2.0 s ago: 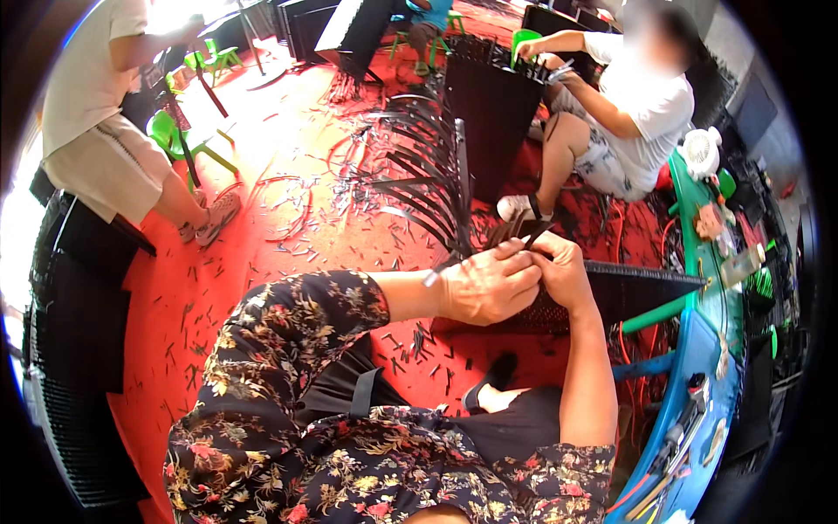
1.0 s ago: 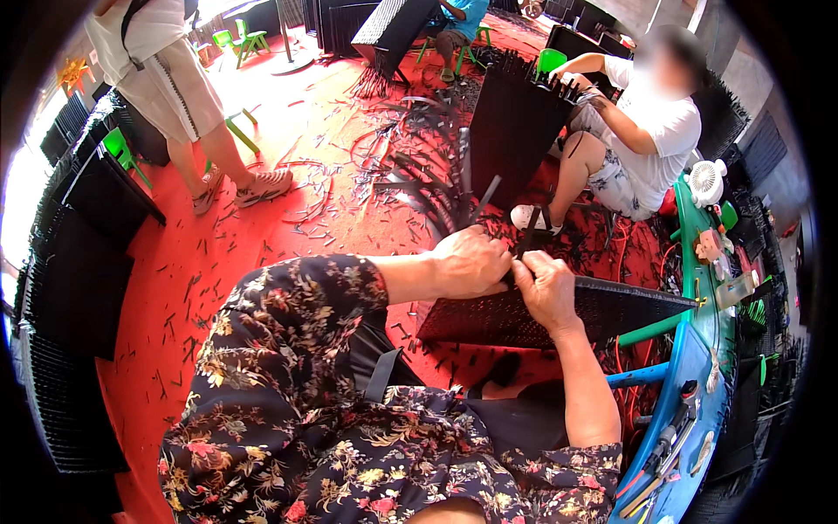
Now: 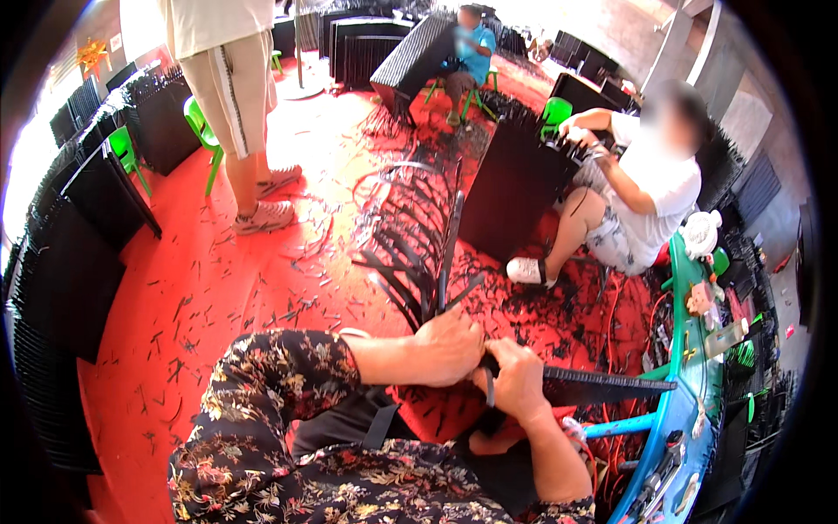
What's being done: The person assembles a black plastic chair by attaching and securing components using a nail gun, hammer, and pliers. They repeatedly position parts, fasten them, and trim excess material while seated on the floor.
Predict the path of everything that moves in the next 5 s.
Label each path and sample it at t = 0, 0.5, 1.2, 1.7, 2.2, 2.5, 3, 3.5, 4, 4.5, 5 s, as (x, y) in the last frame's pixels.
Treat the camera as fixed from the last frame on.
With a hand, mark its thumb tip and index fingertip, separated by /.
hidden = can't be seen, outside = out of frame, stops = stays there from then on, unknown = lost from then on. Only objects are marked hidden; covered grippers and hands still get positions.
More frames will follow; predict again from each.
left hand: (468, 362)/(463, 346) (466, 377)/(460, 352) (471, 374)/(463, 350) (473, 362)/(460, 341) (470, 367)/(459, 345) (487, 375)/(481, 350) (481, 365)/(475, 340) (472, 363)/(463, 337) (470, 358)/(461, 336) (472, 356)/(468, 336) (478, 358)/(469, 335)
right hand: (474, 369)/(487, 353) (470, 372)/(486, 354) (474, 370)/(487, 352) (525, 289)/(534, 227) (492, 179)/(509, 144) (512, 234)/(508, 195) (510, 227)/(511, 189) (508, 263)/(508, 228) (490, 372)/(503, 330) (470, 362)/(489, 344) (468, 352)/(487, 341)

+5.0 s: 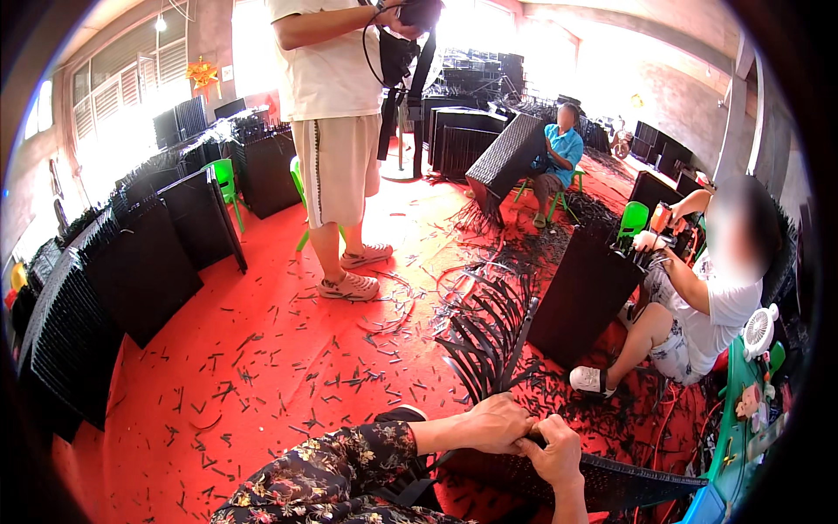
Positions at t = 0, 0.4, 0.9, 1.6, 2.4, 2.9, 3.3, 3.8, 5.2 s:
right hand: (514, 445)/(534, 437) (511, 447)/(534, 436) (511, 447)/(534, 437) (515, 448)/(527, 434) (516, 447)/(529, 435) (515, 446)/(529, 434) (511, 449)/(528, 433) (555, 467)/(578, 451) (519, 477)/(534, 457)

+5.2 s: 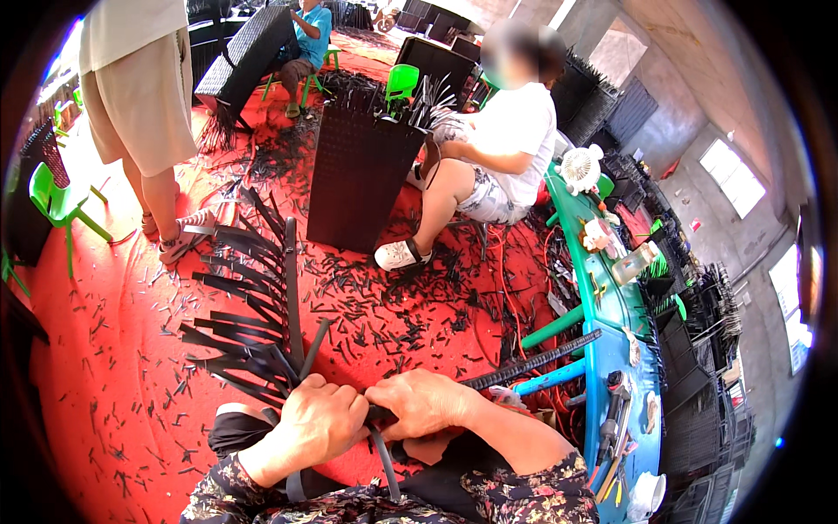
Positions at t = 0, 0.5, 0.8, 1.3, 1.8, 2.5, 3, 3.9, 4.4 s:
black woven wicker chair frame: (399, 406) (401, 405) (397, 406) (396, 406) (399, 407) (405, 403) (405, 407) (400, 422) (396, 423)
right hand: (384, 438)/(384, 406) (388, 438)/(372, 404) (384, 436)/(369, 401) (380, 430)/(378, 402) (377, 429)/(376, 400) (378, 419)/(377, 386) (373, 421)/(370, 388) (371, 429)/(372, 401) (371, 430)/(372, 402)

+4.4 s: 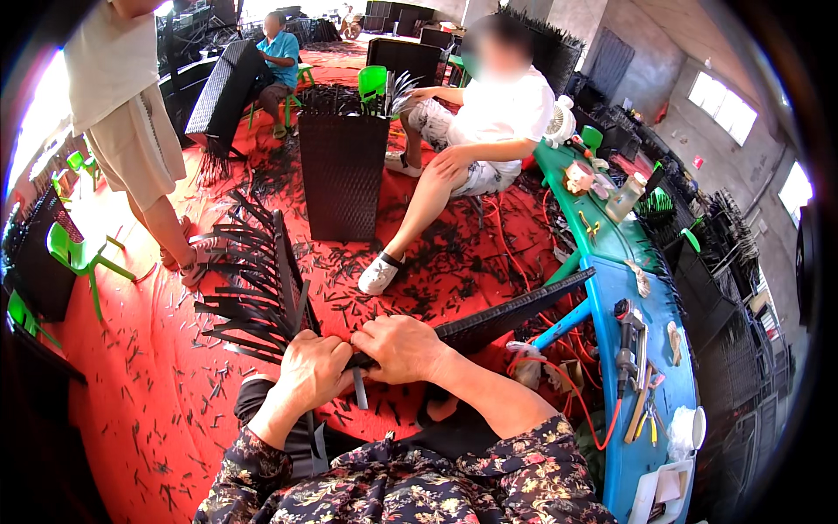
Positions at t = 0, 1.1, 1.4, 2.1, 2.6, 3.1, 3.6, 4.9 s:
black woven wicker chair frame: (386, 359) (373, 352) (370, 358) (372, 355) (370, 351) (363, 356) (367, 351) (387, 343)
left hand: (355, 375)/(340, 362) (361, 360)/(345, 340) (358, 355)/(344, 338) (354, 351)/(346, 346) (333, 349)/(325, 346) (352, 345)/(339, 333) (360, 346)/(345, 333) (356, 348)/(360, 329)
right hand: (366, 369)/(362, 342) (355, 329)/(359, 336) (374, 301)/(363, 312) (378, 289)/(371, 307) (370, 291)/(369, 317) (371, 291)/(359, 305) (373, 301)/(380, 324) (342, 293)/(353, 293)

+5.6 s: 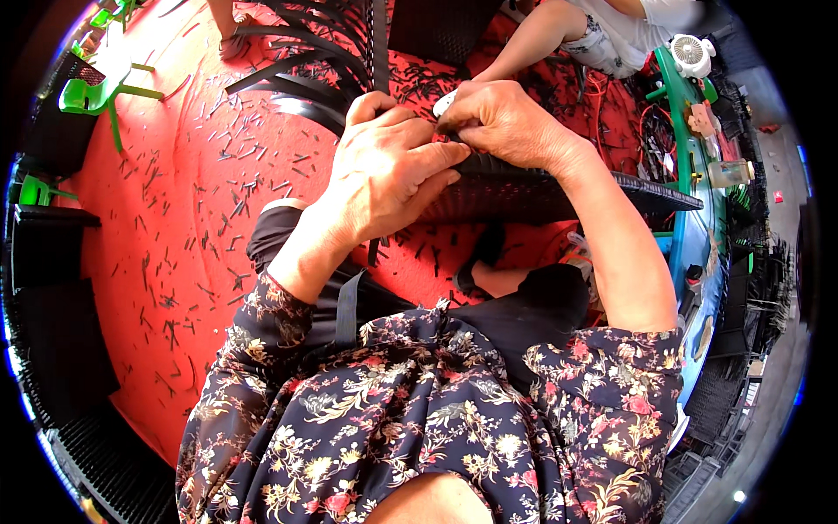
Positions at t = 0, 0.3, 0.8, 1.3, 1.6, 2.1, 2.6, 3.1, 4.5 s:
black woven wicker chair frame: (482, 190) (483, 187) (482, 189) (482, 188) (483, 190) (477, 183) (470, 187) (477, 188) (514, 181)
left hand: (448, 177)/(459, 154) (448, 183)/(460, 149) (447, 194)/(464, 154) (447, 193)/(471, 158) (449, 196)/(474, 158) (445, 184)/(455, 157) (449, 182)/(444, 150) (452, 187)/(434, 165) (416, 119)/(410, 99)
right hand: (463, 131)/(439, 122) (459, 116)/(445, 114) (457, 140)/(439, 134) (462, 164)/(447, 160) (458, 169)/(435, 164) (454, 184)/(471, 157) (480, 156)/(494, 152) (440, 115)/(441, 118) (535, 145)/(560, 114)

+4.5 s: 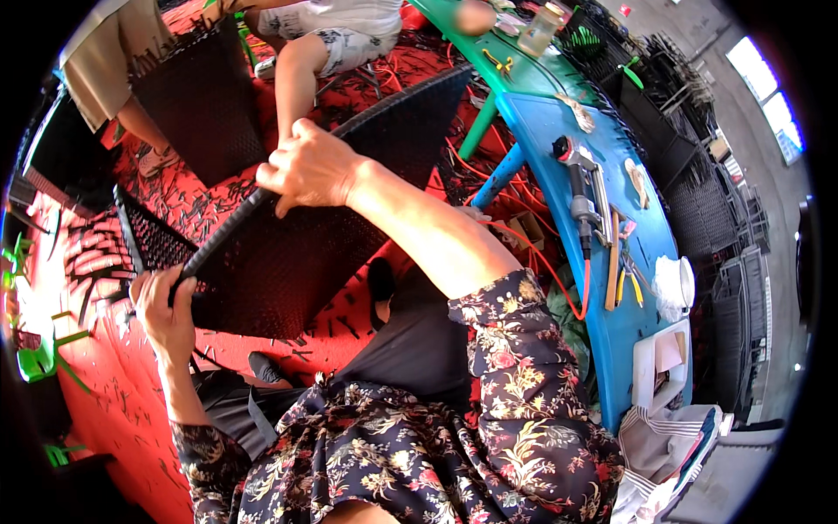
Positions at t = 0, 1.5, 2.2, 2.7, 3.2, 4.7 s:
black woven wicker chair frame: (281, 255) (262, 272) (287, 258) (290, 270) (296, 271) (309, 264)
gray pneumatic nail gun: (579, 183) (570, 149) (342, 272) (344, 281) (345, 284) (504, 184)
left hand: (189, 280)/(178, 271) (258, 306)/(238, 287) (281, 283)/(274, 260) (280, 285)/(277, 281) (285, 285)/(283, 282) (278, 297)/(266, 280)
right hand: (280, 214)/(275, 176) (567, 169)/(576, 163) (392, 344)/(390, 318) (392, 355)/(396, 333) (393, 358)/(393, 336) (496, 203)/(501, 179)

